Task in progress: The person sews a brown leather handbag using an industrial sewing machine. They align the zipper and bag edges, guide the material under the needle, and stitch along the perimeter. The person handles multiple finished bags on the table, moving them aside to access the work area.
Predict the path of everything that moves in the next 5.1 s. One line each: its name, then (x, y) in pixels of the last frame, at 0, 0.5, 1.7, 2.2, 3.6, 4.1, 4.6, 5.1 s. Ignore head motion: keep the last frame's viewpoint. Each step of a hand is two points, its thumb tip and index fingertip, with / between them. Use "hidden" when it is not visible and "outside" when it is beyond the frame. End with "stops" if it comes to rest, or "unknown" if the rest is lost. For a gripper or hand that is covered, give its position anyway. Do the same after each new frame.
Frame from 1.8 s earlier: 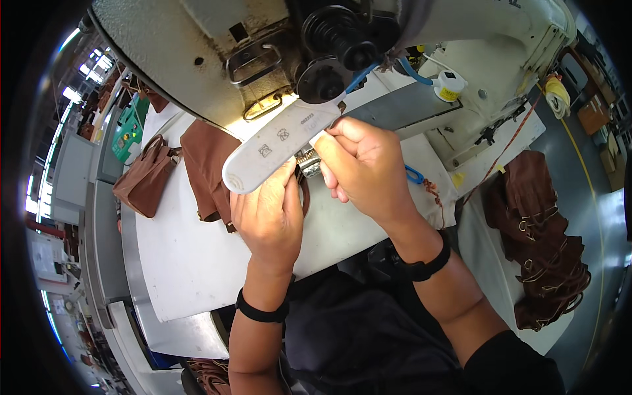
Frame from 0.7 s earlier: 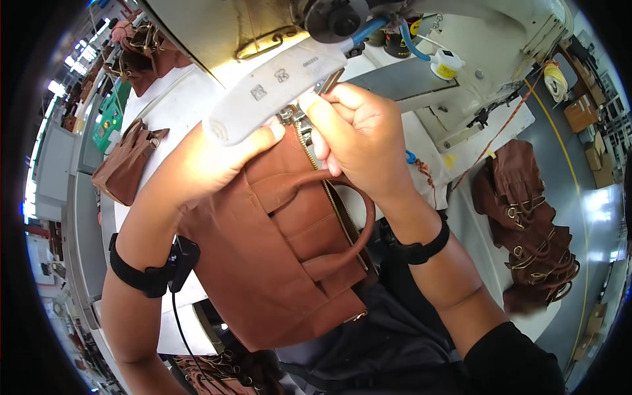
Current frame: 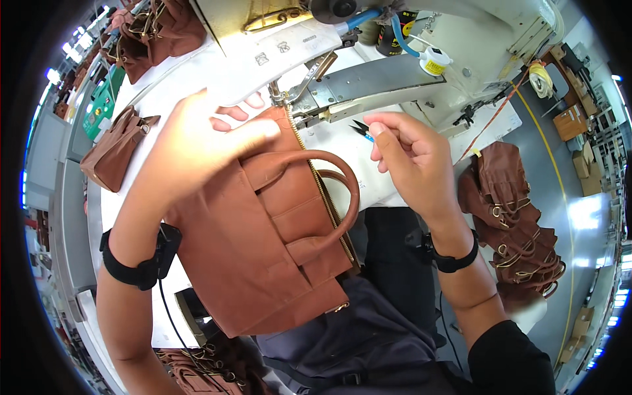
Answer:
brown leather handbag: (259, 229) (251, 224) (261, 231) (263, 228) (263, 226) (264, 231) (265, 234) (267, 242)
left hand: (250, 115)/(251, 103) (216, 105)/(215, 109) (259, 116)/(272, 104) (259, 113)/(270, 98) (262, 118)/(269, 92) (261, 116)/(265, 97) (258, 135)/(257, 125) (262, 125)/(267, 125)
right hand: (374, 131)/(367, 124) (496, 118)/(486, 105) (549, 1)/(546, 5) (564, 30)/(552, 30) (558, 33)/(545, 34) (554, 37)/(545, 32) (365, 183)/(352, 171) (302, 172)/(283, 170)

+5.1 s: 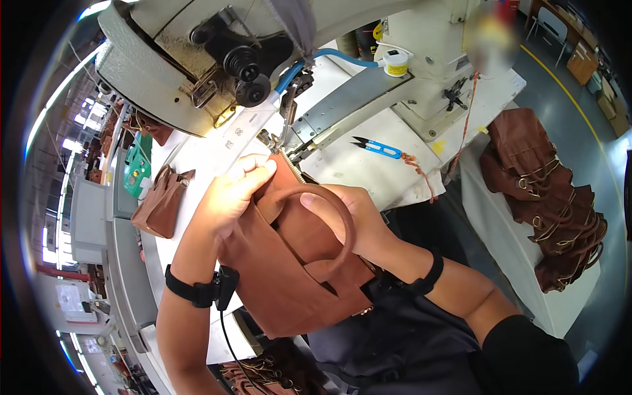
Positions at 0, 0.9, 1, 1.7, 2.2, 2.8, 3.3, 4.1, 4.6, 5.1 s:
brown leather handbag: (291, 257) (287, 250) (286, 249) (288, 236) (281, 240) (281, 238) (286, 237) (285, 240) (292, 244) (272, 224)
left hand: (269, 167)/(275, 165) (272, 163)/(279, 154) (269, 158)/(277, 150) (267, 132)/(268, 125) (351, 289)/(338, 272) (336, 274)/(336, 271) (329, 275)/(332, 270) (344, 282)/(345, 264) (248, 272)/(231, 256) (359, 289)/(314, 242)
right hand: (303, 198)/(293, 198) (310, 192)/(303, 192) (307, 189)/(301, 188) (319, 195)/(326, 207) (347, 249)/(361, 264) (342, 262)/(350, 278) (339, 254)/(348, 272) (339, 253)/(342, 269) (336, 261)/(357, 280) (344, 267)/(358, 285)

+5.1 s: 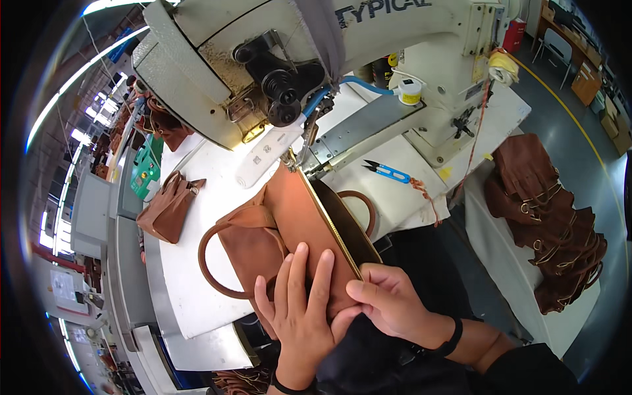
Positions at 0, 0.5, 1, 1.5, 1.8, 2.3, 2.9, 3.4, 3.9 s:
brown leather handbag: (286, 237) (284, 231) (272, 223) (252, 212) (243, 202) (239, 203) (237, 202) (234, 196) (232, 197)
left hand: (366, 304)/(326, 257) (367, 299)/(330, 255) (352, 266)/(313, 223) (332, 234)/(300, 194) (321, 219)/(287, 188) (315, 217)/(290, 187) (297, 207)/(297, 194) (291, 196)/(292, 185) (288, 190)/(289, 181)
right hand: (353, 282)/(365, 300) (351, 279)/(365, 297) (337, 245)/(352, 262) (318, 210)/(332, 230) (307, 194)/(319, 213) (302, 184)/(294, 195) (307, 188)/(305, 202) (306, 179)/(302, 194) (305, 180)/(299, 190)

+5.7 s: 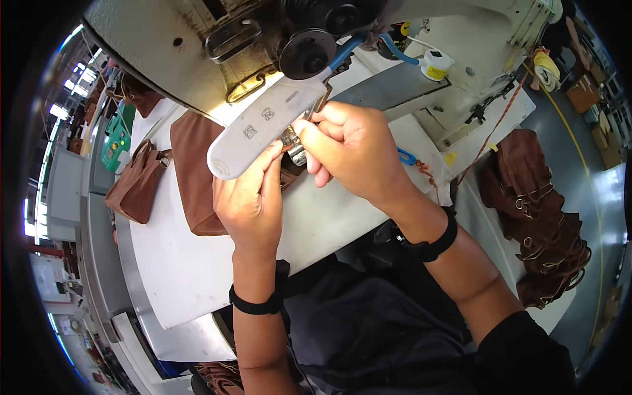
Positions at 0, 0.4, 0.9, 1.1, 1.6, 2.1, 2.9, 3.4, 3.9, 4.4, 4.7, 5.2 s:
brown leather handbag: (209, 178) (206, 172) (206, 175) (210, 186) (241, 166) (253, 183) (266, 235) (306, 251) (311, 246) (311, 243) stops
left hand: (272, 155)/(272, 146) (273, 154)/(274, 145) (272, 153)/(273, 144) (273, 154)/(273, 145) (270, 153)/(273, 142) (253, 146)/(257, 133) (263, 159)/(259, 152) (262, 149)/(270, 158) (268, 155)/(271, 158) (295, 165)/(280, 141) (306, 169)/(290, 121) (314, 166)/(302, 116)
right hand: (301, 125)/(302, 141) (301, 126)/(301, 141) (301, 125)/(302, 141) (299, 124)/(302, 141) (295, 125)/(300, 146) (314, 176)/(308, 164) (314, 182)/(305, 193) (328, 171)/(321, 167) (333, 163)/(331, 161) (326, 150)/(328, 145) (319, 153)/(320, 136) (319, 154)/(320, 118)

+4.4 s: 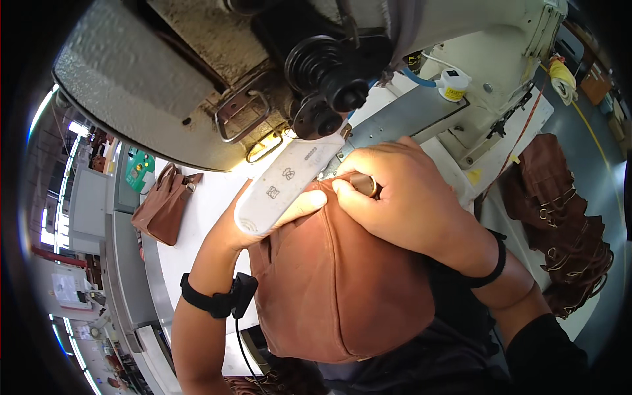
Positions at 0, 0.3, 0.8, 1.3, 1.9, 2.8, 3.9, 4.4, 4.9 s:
brown leather handbag: (338, 272) (336, 266) (335, 270) (336, 266) (335, 260) (335, 258) (299, 224) (285, 213) (276, 220)
left hand: (319, 196)/(304, 171) (331, 200)/(313, 150) (338, 199)/(324, 147) (337, 200)/(322, 143) (334, 199)/(324, 153) (326, 192)/(315, 146) (305, 258)/(285, 215) (310, 239)/(308, 200) (328, 240)/(312, 196)
right hand: (350, 183)/(351, 177) (343, 187)/(343, 167) (343, 189)/(342, 152) (348, 172)/(346, 149) (345, 167)/(345, 149) (344, 162)/(344, 149) (339, 214)/(336, 221) (330, 228)/(314, 214) (317, 179)/(345, 224)

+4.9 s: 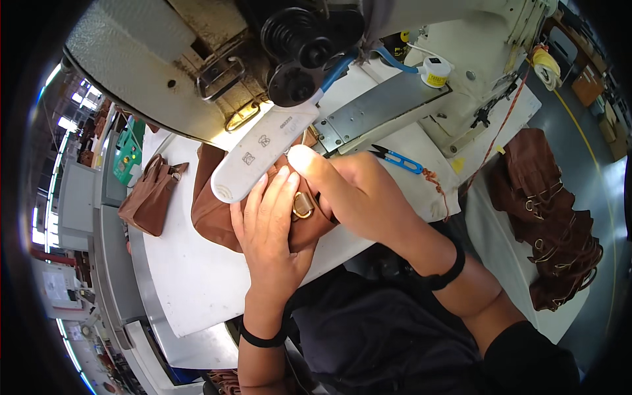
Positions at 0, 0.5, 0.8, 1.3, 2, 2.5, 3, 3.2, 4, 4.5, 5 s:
brown leather handbag: (259, 202) (265, 204) (265, 209) (259, 206) (256, 197) (261, 185) (251, 196) (254, 190) (259, 191) (247, 201) (240, 209)
left hand: (310, 225)/(294, 178) (307, 220)/(294, 176) (315, 226)/(296, 175) (324, 227)/(292, 178) (306, 191)/(277, 172) (288, 191)/(281, 191) (285, 181)/(282, 179) (281, 165)/(278, 170) (306, 222)/(294, 192) (295, 216)/(300, 190) (303, 222)/(304, 186)
right hand: (298, 158)/(326, 206) (317, 192)/(302, 193) (324, 189)/(318, 206) (322, 186)/(306, 191) (328, 195)/(320, 194) (316, 204)/(310, 214) (311, 194)/(306, 202) (305, 179)/(304, 190) (321, 206)/(308, 191) (329, 200)/(310, 200) (334, 196)/(313, 194)

